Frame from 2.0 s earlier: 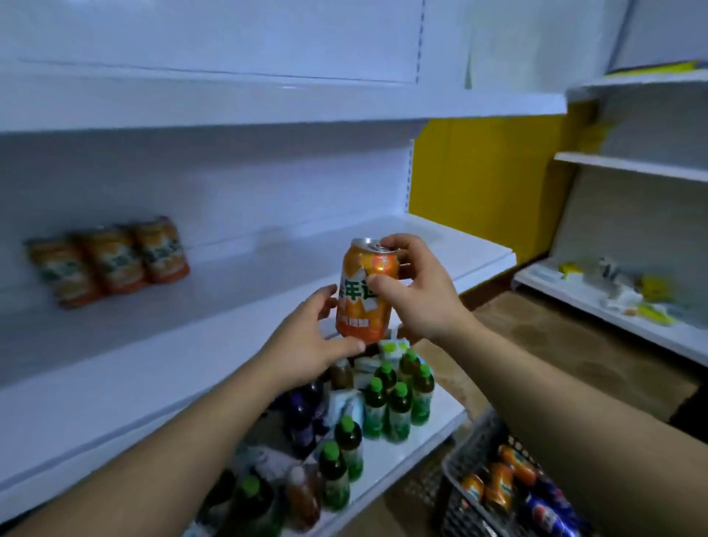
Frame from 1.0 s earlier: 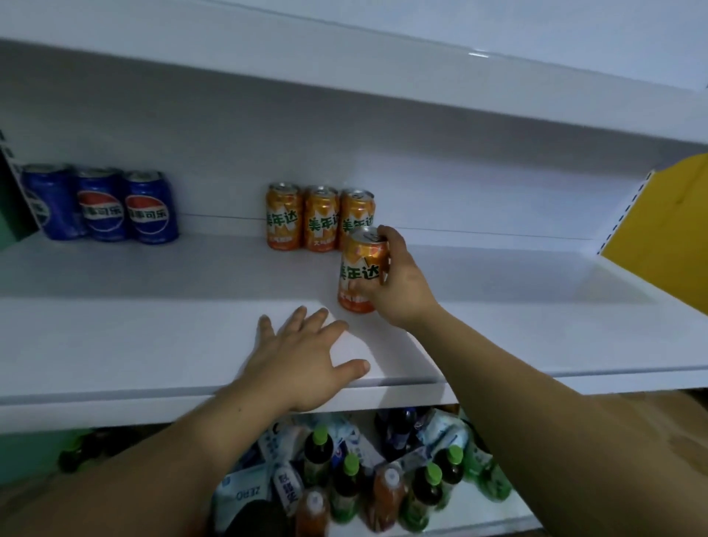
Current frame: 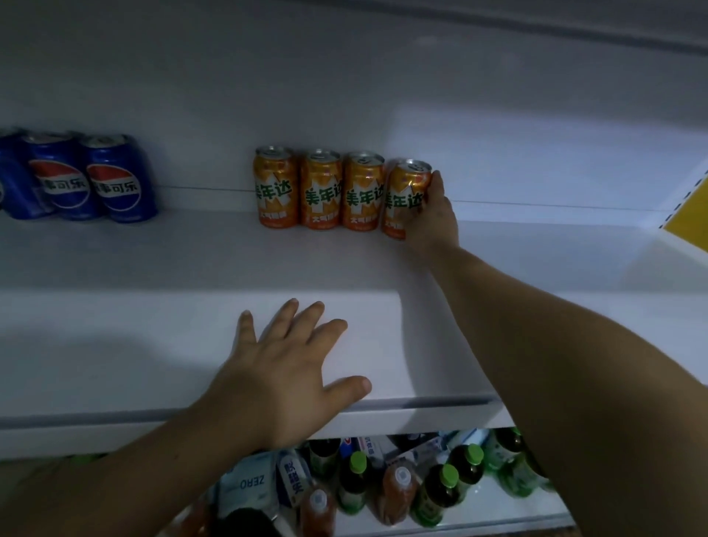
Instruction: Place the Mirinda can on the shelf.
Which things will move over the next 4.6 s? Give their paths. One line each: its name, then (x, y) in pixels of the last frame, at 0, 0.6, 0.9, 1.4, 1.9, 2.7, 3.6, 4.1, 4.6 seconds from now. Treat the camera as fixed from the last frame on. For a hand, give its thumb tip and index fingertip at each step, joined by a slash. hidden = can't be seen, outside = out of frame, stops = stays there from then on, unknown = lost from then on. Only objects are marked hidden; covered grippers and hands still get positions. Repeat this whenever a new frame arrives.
orange Mirinda can: hidden hidden hidden outside outside outside outside (470, 331) (384, 262)
left hand: (370, 381)/(343, 305) (360, 369)/(341, 310) (490, 393)/(466, 322) outside outside outside outside (382, 369)/(358, 310) (362, 360)/(338, 300)
right hand: (398, 207)/(425, 175) (410, 212)/(447, 193) (590, 292)/(629, 264) outside outside outside outside (456, 301)/(489, 261) (374, 254)/(398, 209)

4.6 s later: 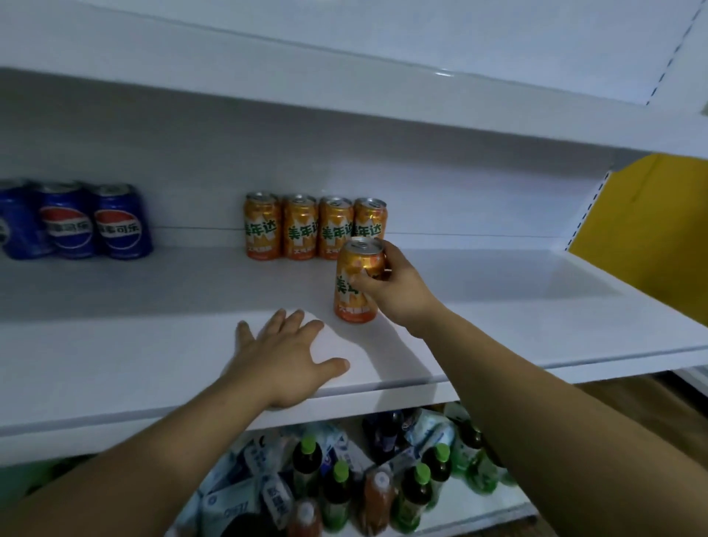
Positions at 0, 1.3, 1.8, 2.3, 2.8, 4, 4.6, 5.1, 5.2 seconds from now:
orange Mirinda can: (358, 280) (401, 230) stops
orange Mirinda can: outside outside outside outside outside outside outside (614, 339) (572, 332)
left hand: (346, 357)/(322, 314) (349, 351)/(322, 309) (341, 355)/(316, 314) (653, 488)/(620, 418) outside outside outside/(691, 488) (525, 380)/(498, 328) (468, 371)/(440, 330)
right hand: (350, 274)/(365, 241) (397, 237)/(409, 228) (412, 255)/(437, 242) (691, 433)/outside outside outside outside (580, 321)/(607, 289) (539, 318)/(566, 281)

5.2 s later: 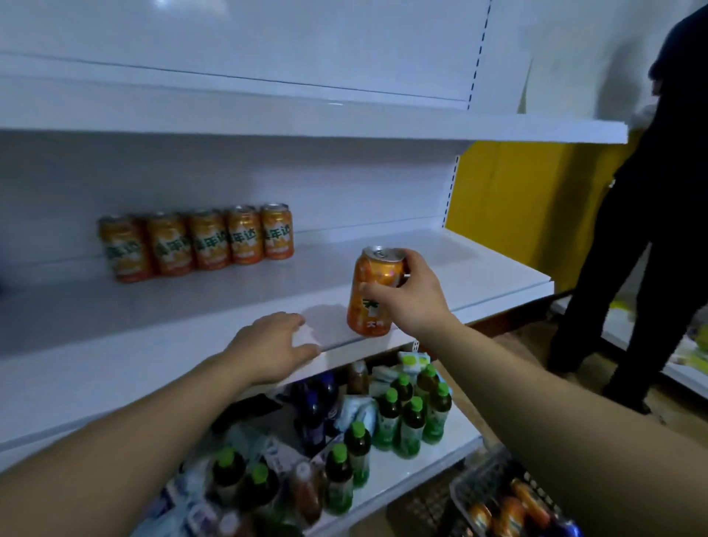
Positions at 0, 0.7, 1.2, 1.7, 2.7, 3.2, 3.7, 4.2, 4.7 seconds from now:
orange Mirinda can: (375, 291) (222, 290) (116, 294) (102, 271) (80, 269) stops
left hand: (323, 346)/(304, 315) (119, 373)/(108, 342) (118, 372)/(104, 340) (118, 373)/(102, 340) (198, 347)/(185, 312) (542, 462)/(516, 408) outside outside outside
right hand: (362, 285)/(386, 251) (213, 291)/(229, 245) (108, 310)/(137, 255) (101, 280)/(135, 232) (271, 252)/(300, 224) (596, 396)/(627, 363) outside outside outside

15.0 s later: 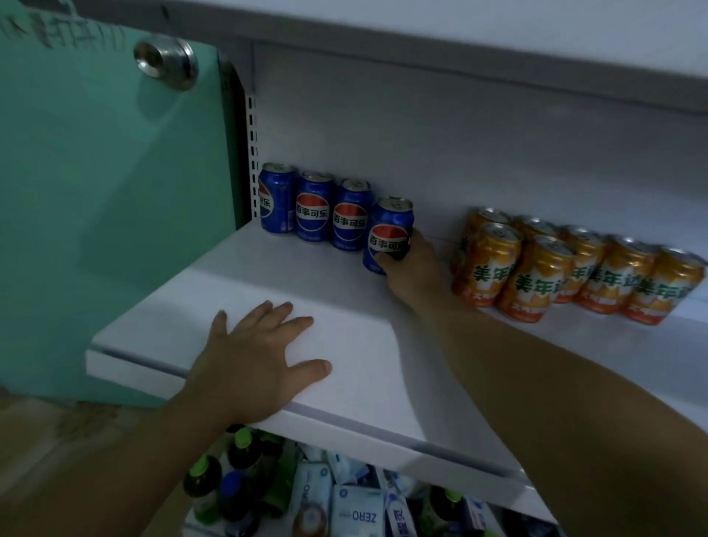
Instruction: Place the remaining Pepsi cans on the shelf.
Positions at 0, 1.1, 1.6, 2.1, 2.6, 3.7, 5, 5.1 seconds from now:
blue Pepsi can: (388, 236) (446, 256) stops
blue Pepsi can: hidden hidden hidden hidden outside outside (544, 419) (489, 395)
left hand: (327, 361)/(313, 305) (665, 457)/(603, 358) unknown
right hand: (373, 253)/(396, 229) (707, 338)/outside unknown

